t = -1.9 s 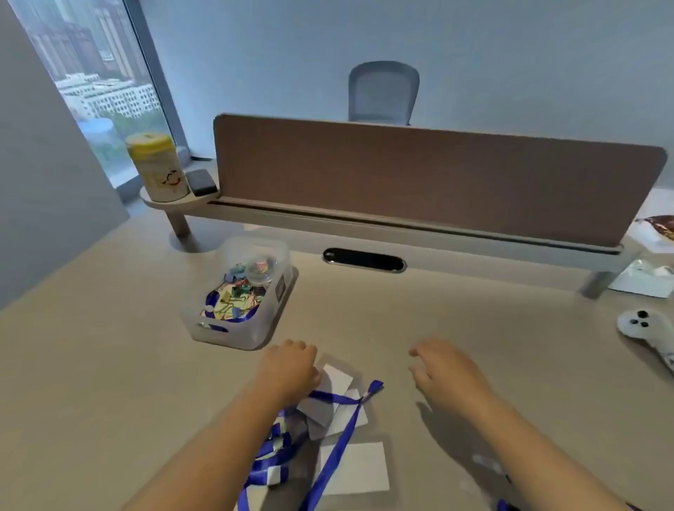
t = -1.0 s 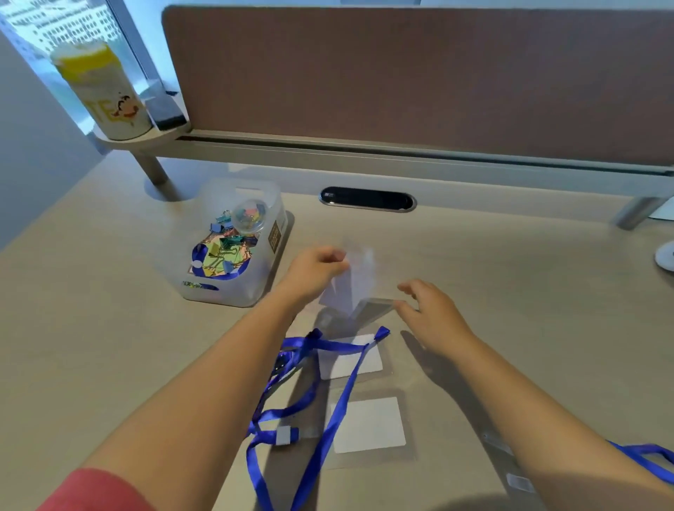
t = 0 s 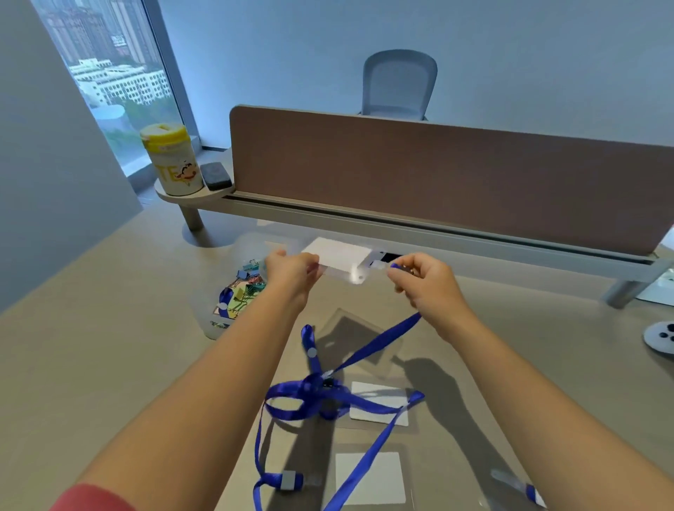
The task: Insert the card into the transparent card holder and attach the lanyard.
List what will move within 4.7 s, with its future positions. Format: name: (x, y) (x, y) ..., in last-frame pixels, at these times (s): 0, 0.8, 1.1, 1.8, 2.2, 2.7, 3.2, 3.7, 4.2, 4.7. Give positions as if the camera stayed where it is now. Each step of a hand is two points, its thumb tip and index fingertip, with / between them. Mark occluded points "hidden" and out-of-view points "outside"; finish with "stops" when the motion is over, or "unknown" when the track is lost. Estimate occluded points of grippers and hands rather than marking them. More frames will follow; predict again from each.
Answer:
clear card holder with white card: (339, 256) (348, 295) (345, 297) (349, 308) (355, 303) (361, 305) (362, 250) (401, 187) (417, 215) (393, 289)
blue lanyard: (381, 339) (372, 329) (374, 327) (367, 327) (363, 322) (371, 328) (380, 310) (463, 297) (496, 320) (457, 357)
left hand: (320, 259)/(295, 249) (353, 268)/(351, 257) (354, 259)/(349, 247) (357, 247)/(351, 254) (357, 247)/(363, 263) (360, 257)/(363, 267) (383, 251)/(375, 225) (392, 183)/(386, 195) (402, 212)/(395, 230) (386, 279)/(383, 283)
right hand: (386, 268)/(385, 270) (361, 260)/(361, 277) (355, 265)/(352, 274) (359, 254)/(355, 266) (365, 253)/(360, 263) (366, 256)/(361, 266) (380, 227)/(373, 234) (427, 180)/(419, 194) (430, 217)/(427, 230) (439, 311)/(447, 295)

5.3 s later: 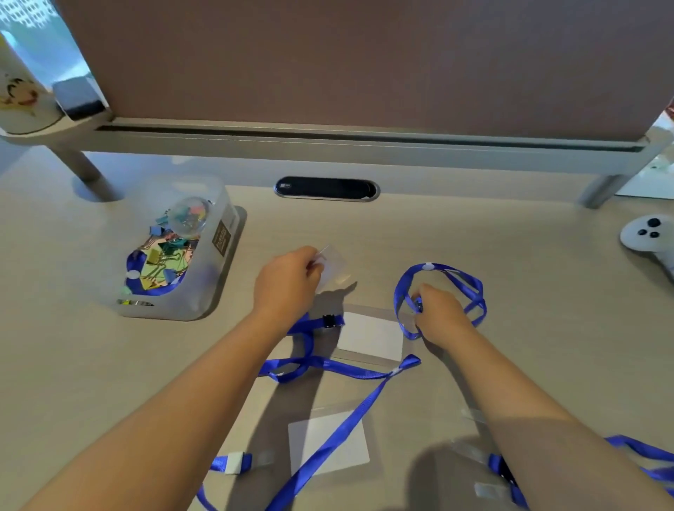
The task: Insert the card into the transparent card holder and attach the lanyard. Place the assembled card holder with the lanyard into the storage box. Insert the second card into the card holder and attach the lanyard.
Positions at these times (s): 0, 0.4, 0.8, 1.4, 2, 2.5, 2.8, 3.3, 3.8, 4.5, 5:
clear card holder with white card: (331, 268) (239, 236) (52, 194) (73, 205) (215, 255) (340, 299) (418, 326) (407, 253) (343, 275) (262, 372) (284, 321)
blue lanyard: (442, 276) (333, 242) (127, 185) (151, 268) stops
blue lanyard with black buckle: hidden hidden hidden hidden hidden outside outside (507, 375) (411, 389) (326, 505) (333, 455)
left hand: (318, 256)/(319, 256) (222, 211)/(231, 216) (6, 173)/(37, 179) (47, 205)/(73, 190) (262, 291)/(286, 274) (390, 348)/(415, 335) (394, 318)/(407, 303) (394, 208)/(406, 182) (322, 275)/(327, 235) (234, 393)/(259, 374) (262, 356)/(281, 329)
right hand: (418, 308)/(414, 300) (350, 205)/(335, 198) (144, 145)/(122, 134) (164, 235)/(173, 219) (381, 317)/(381, 300) (488, 429)/(493, 406) (503, 350)/(498, 345) (455, 178)/(432, 191) (368, 270)/(374, 285) (271, 396)/(258, 425) (298, 349)/(283, 379)

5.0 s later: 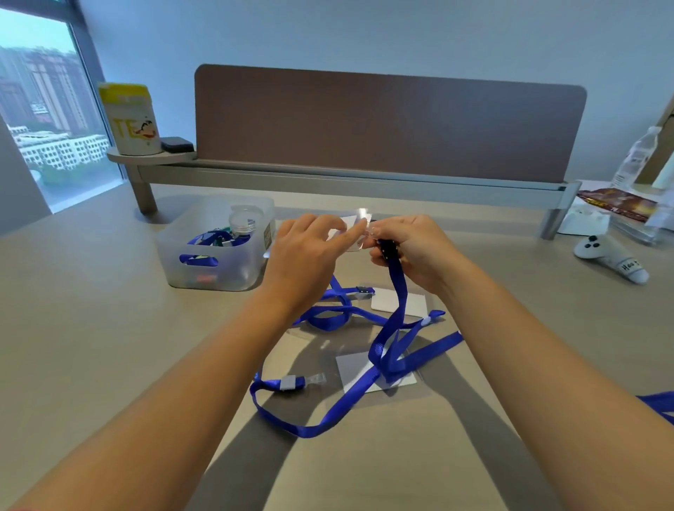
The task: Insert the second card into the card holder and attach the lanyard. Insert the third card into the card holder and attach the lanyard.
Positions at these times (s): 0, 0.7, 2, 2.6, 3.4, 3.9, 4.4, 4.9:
clear card holder with white card: (350, 227) (371, 256) (331, 157) (330, 165) (353, 217) (346, 225) (329, 246) (329, 246)
blue lanyard with black buckle: (395, 321) (408, 294) (378, 235) (432, 138) (455, 213) (452, 214) (500, 262) (500, 262)
blue lanyard with black buckle: (332, 301) (332, 301) (332, 301) (332, 301) (332, 301) (332, 301) (337, 319) (338, 302)
left hand: (325, 269)/(349, 230) (362, 227)/(357, 227) (337, 184)/(341, 188) (335, 188)/(341, 195) (343, 238)/(346, 240) (338, 239)/(337, 242) (360, 287)/(358, 272) (362, 250)/(358, 248)
right hand: (368, 227)/(362, 235) (366, 233)/(360, 240) (395, 215)/(391, 226) (433, 185)/(422, 187) (469, 242)/(467, 240) (441, 250)/(438, 251) (434, 283)/(428, 281) (432, 284)/(427, 283)

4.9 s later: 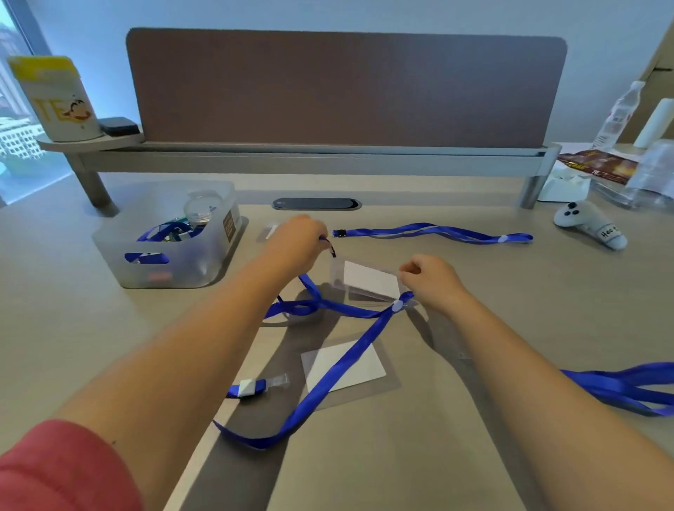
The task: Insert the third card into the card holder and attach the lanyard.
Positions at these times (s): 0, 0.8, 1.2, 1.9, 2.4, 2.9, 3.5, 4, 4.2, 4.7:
clear card holder with white card: (370, 280) (372, 243) (351, 251) (336, 287) (336, 293) (335, 300) (324, 291) (325, 287) (321, 289) (321, 259)
blue lanyard with black buckle: (305, 292) (262, 303) (266, 320) (265, 319) (275, 328) (268, 323) (275, 325) (271, 325) (271, 327) (266, 330)
left hand: (326, 236)/(323, 233) (295, 208)/(298, 216) (322, 244)/(323, 255) (305, 235)/(311, 252) (306, 269)/(310, 238) (305, 257)/(306, 233) (304, 256)/(314, 256) (307, 248)/(318, 251) (307, 243)/(318, 245) (301, 245)/(316, 243)
right hand: (402, 268)/(398, 266) (381, 210)/(369, 203) (349, 216)/(326, 204) (301, 258)/(313, 248) (299, 260)/(308, 250) (299, 248)/(312, 241) (310, 236)/(315, 238) (313, 242)/(320, 238) (314, 245)/(326, 247) (332, 226)/(323, 241)

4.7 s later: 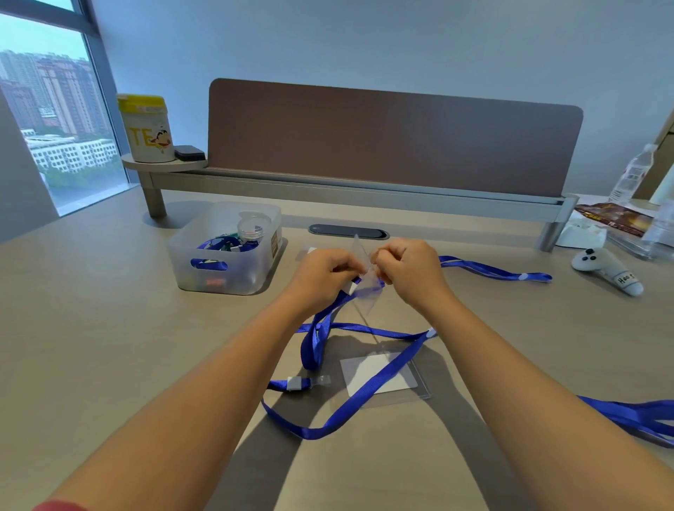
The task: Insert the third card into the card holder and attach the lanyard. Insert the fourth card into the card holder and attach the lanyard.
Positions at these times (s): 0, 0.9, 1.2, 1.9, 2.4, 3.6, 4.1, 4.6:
clear card holder with white card: (365, 276) (367, 273) (388, 278) (400, 287) (339, 249) (394, 286) (464, 340) (472, 304)
blue lanyard with black buckle: (319, 331) (308, 324) (311, 326) (353, 287) (259, 199) (231, 244) stops
blue lanyard with black buckle: (632, 413) (632, 413) (632, 413) (632, 413) (632, 413) (632, 413) outside outside
left hand: (352, 262)/(363, 262) (339, 243)/(346, 252) (326, 272)/(316, 256) (334, 289)/(330, 287) (247, 186)/(252, 189) (386, 242)/(392, 253) (465, 295)/(472, 295) (459, 277)/(476, 282)
right hand: (381, 247)/(370, 260) (366, 253)/(361, 234) (395, 255)/(393, 242) (414, 253)/(408, 247) (354, 211)/(348, 211) (425, 268)/(418, 263) (525, 382)/(517, 365) (549, 306)/(542, 313)

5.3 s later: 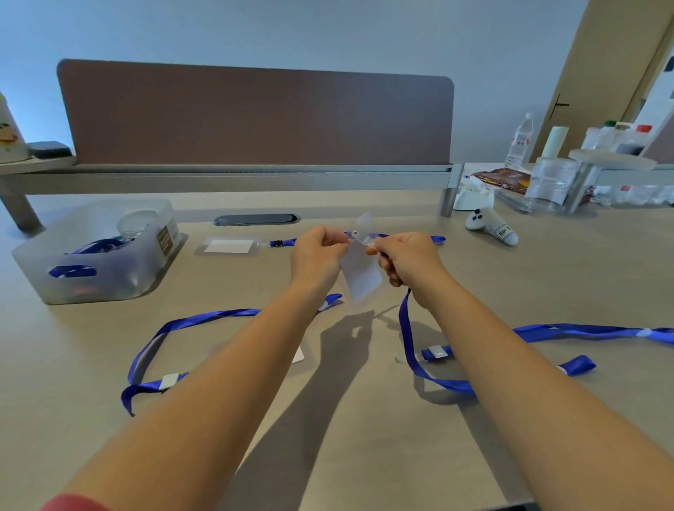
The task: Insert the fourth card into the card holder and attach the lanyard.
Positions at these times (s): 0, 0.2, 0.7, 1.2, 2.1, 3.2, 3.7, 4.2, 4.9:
clear card holder with white card: (360, 266) (342, 270) (336, 232) (290, 231) (330, 260) (268, 198) (246, 183) (223, 236) (228, 230)
blue lanyard with black buckle: (413, 353) (402, 357) (376, 360) (378, 362) (379, 347) (379, 348) (312, 224) (321, 233) (365, 207)
left hand: (342, 244)/(351, 240) (335, 236)/(342, 230) (320, 232)/(329, 217) (315, 287)/(330, 261) (335, 232)/(334, 235) (281, 217)/(286, 218) (275, 196)/(280, 201) (251, 239)/(253, 243) (248, 234)/(250, 238)
right hand: (377, 243)/(368, 256) (365, 240)/(355, 253) (348, 231)/(337, 248) (346, 245)/(340, 260) (335, 233)/(328, 242) (324, 257)/(333, 246) (304, 233)/(290, 240) (338, 225)/(335, 228) (410, 201)/(391, 202)

